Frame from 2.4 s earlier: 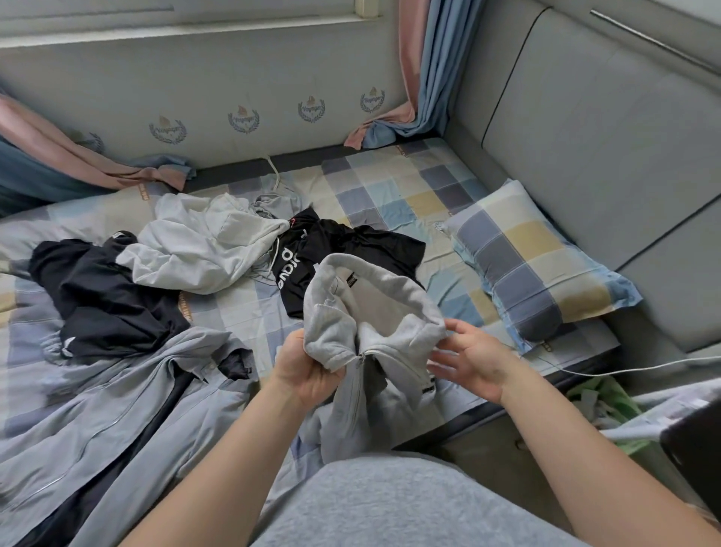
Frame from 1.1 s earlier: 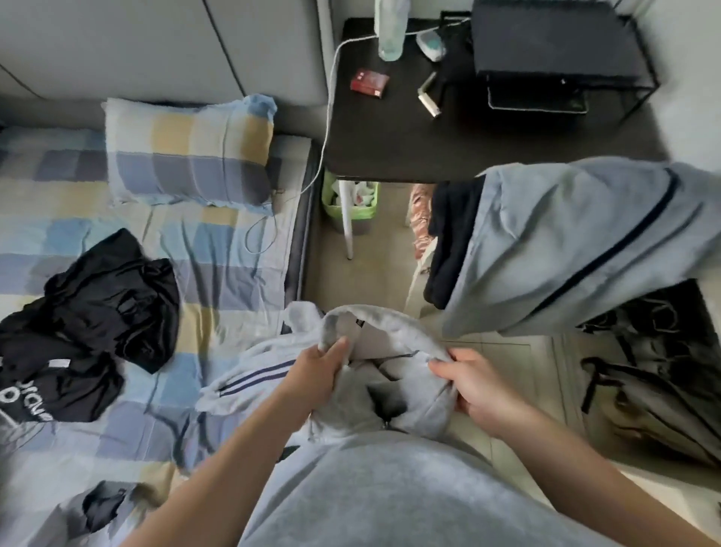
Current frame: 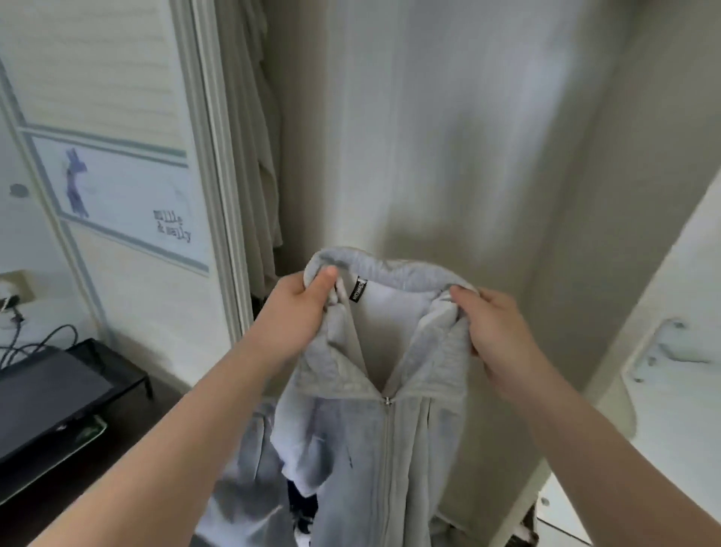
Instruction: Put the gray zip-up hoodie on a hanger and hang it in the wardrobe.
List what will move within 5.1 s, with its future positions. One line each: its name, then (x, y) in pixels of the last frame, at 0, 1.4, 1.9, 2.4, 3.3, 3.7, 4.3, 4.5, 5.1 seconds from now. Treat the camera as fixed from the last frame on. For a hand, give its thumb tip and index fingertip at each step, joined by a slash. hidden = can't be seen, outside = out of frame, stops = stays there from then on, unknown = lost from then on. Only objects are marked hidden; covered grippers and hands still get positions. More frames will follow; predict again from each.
gray zip-up hoodie with navy stripes: (377, 417) (433, 63) (417, 63) (387, 109) outside hidden hidden hidden hidden
left hand: (333, 266)/(337, 303) outside outside outside unknown
right hand: (447, 288)/(444, 316) outside outside outside unknown

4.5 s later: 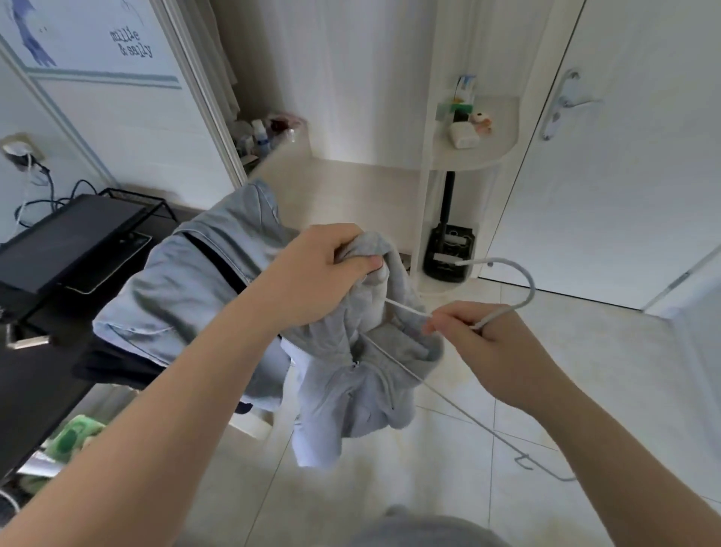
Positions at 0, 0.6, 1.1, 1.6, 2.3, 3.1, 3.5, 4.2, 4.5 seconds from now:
gray zip-up hoodie with navy stripes: (355, 372) (391, 420) (384, 419) (363, 425) (338, 433) (348, 443) (380, 436) (389, 433) (396, 438)
white wire hanger: (456, 333) (443, 350) (425, 336) (376, 308) (334, 300) (327, 348) (347, 316) (392, 314) (404, 306)
left hand: (380, 258)/(354, 271) (412, 336)/(378, 332) (391, 326)/(368, 349) (352, 301)/(344, 329) (318, 299)/(308, 333) (314, 348)/(298, 383) (333, 314)/(311, 349) (370, 309)/(349, 341) (325, 330)/(335, 333)
right hand: (433, 318)/(423, 340) (420, 333)/(409, 345) (453, 337)/(448, 358) (472, 348)/(465, 338) (385, 426)/(396, 411) (456, 344)/(459, 354) (407, 416)/(369, 411) (395, 317)/(421, 332) (413, 303)/(437, 319)

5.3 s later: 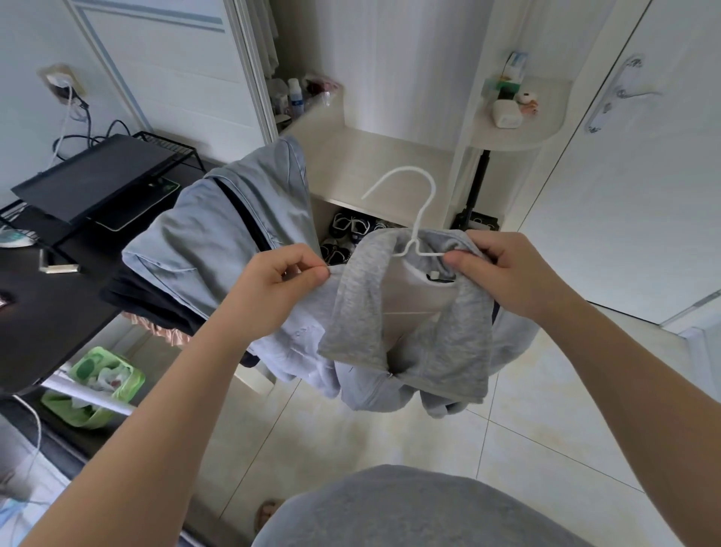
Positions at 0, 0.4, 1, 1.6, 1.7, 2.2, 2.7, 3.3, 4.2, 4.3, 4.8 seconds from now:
gray zip-up hoodie with navy stripes: (389, 355) (382, 359) (378, 377) (378, 352) (369, 353) (376, 387) (334, 359) (358, 328) (357, 331) (358, 333) (347, 336)
white wire hanger: (413, 248) (405, 247) (429, 241) (447, 236) (442, 239) (389, 266) (312, 229) (305, 214) (301, 215) (305, 218) (326, 214)
left hand: (322, 273)/(326, 280) (313, 268)/(314, 281) (298, 269)/(296, 277) (267, 285)/(266, 283) (257, 276)/(259, 283) (313, 293)/(322, 291) (240, 259)/(257, 268) (251, 247)/(271, 266) (253, 245)/(271, 256) (257, 248)/(276, 252) (272, 245)/(291, 253)
right hand: (444, 253)/(449, 269) (436, 259)/(447, 275) (456, 255)/(462, 271) (471, 244)/(462, 253) (466, 250)/(455, 257) (418, 270)/(413, 284) (461, 308)/(451, 300) (485, 180)/(496, 214) (480, 213)/(467, 221) (470, 214)/(456, 225) (443, 235)/(444, 254)

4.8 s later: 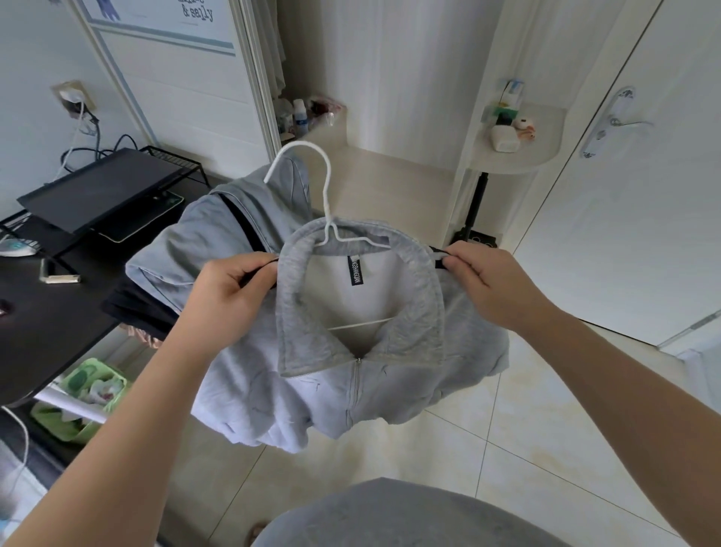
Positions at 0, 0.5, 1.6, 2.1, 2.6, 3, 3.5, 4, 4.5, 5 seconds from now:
gray zip-up hoodie with navy stripes: (349, 355) (373, 365) (448, 325) (381, 213) (310, 75) outside outside outside outside outside
white wire hanger: (331, 235) (369, 229) (443, 139) (389, 12) outside outside outside outside outside outside
left hand: (278, 263)/(297, 271) (271, 259)/(279, 276) (399, 295)/(401, 289) (385, 200)/(380, 197) (302, 35)/(295, 43) outside outside outside outside outside
right hand: (445, 256)/(445, 275) (467, 250)/(475, 277) (455, 226)/(442, 226) (393, 105)/(394, 114) outside outside outside outside outside outside

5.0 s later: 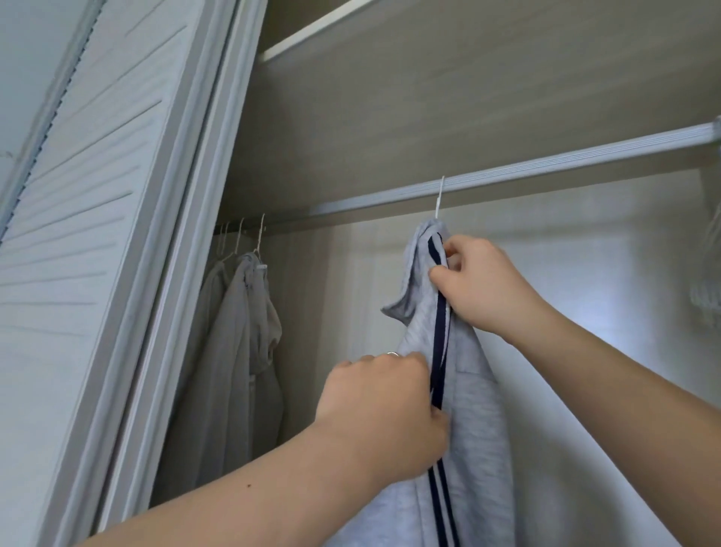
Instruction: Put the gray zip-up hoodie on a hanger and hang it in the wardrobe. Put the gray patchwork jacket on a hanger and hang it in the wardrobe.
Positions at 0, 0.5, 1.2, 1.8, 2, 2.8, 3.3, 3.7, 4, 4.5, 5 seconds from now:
gray zip-up hoodie with navy stripes: (456, 412) (330, 387) (257, 388) (249, 455) outside hidden hidden hidden hidden hidden hidden
white wire hanger: (436, 215) (329, 229) (265, 241) (257, 237) (257, 237) hidden hidden hidden hidden hidden hidden
left hand: (429, 396)/(409, 396) (296, 391)/(300, 372) (226, 389)/(236, 357) (239, 444)/(243, 418) outside/(101, 520) unknown
right hand: (438, 265)/(438, 270) (348, 284)/(337, 287) (267, 290)/(261, 286) (271, 354)/(265, 329) (188, 431)/(190, 368) unknown

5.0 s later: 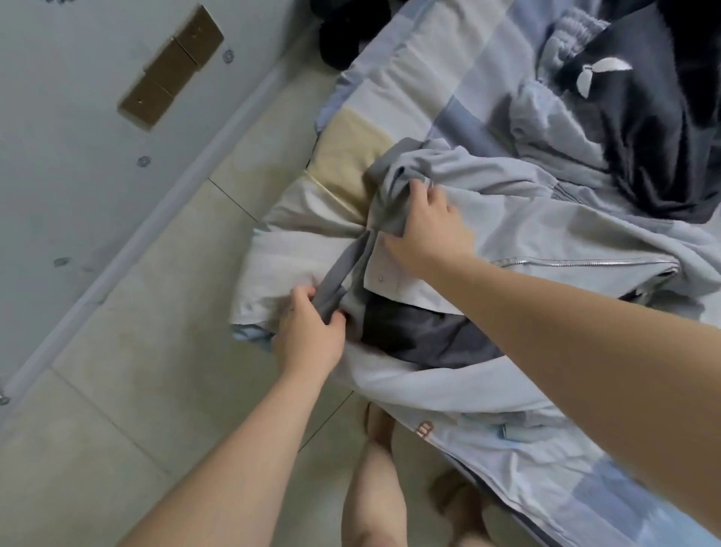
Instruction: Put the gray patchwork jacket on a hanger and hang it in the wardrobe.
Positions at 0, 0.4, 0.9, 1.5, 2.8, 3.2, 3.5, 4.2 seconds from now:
gray patchwork jacket with dark lining: (496, 282) (499, 303) (600, 362) outside outside outside outside outside
left hand: (337, 312)/(317, 299) (342, 329)/(343, 343) (697, 540)/(684, 495) unknown
right hand: (387, 232)/(412, 191) (483, 264)/(480, 260) outside outside unknown

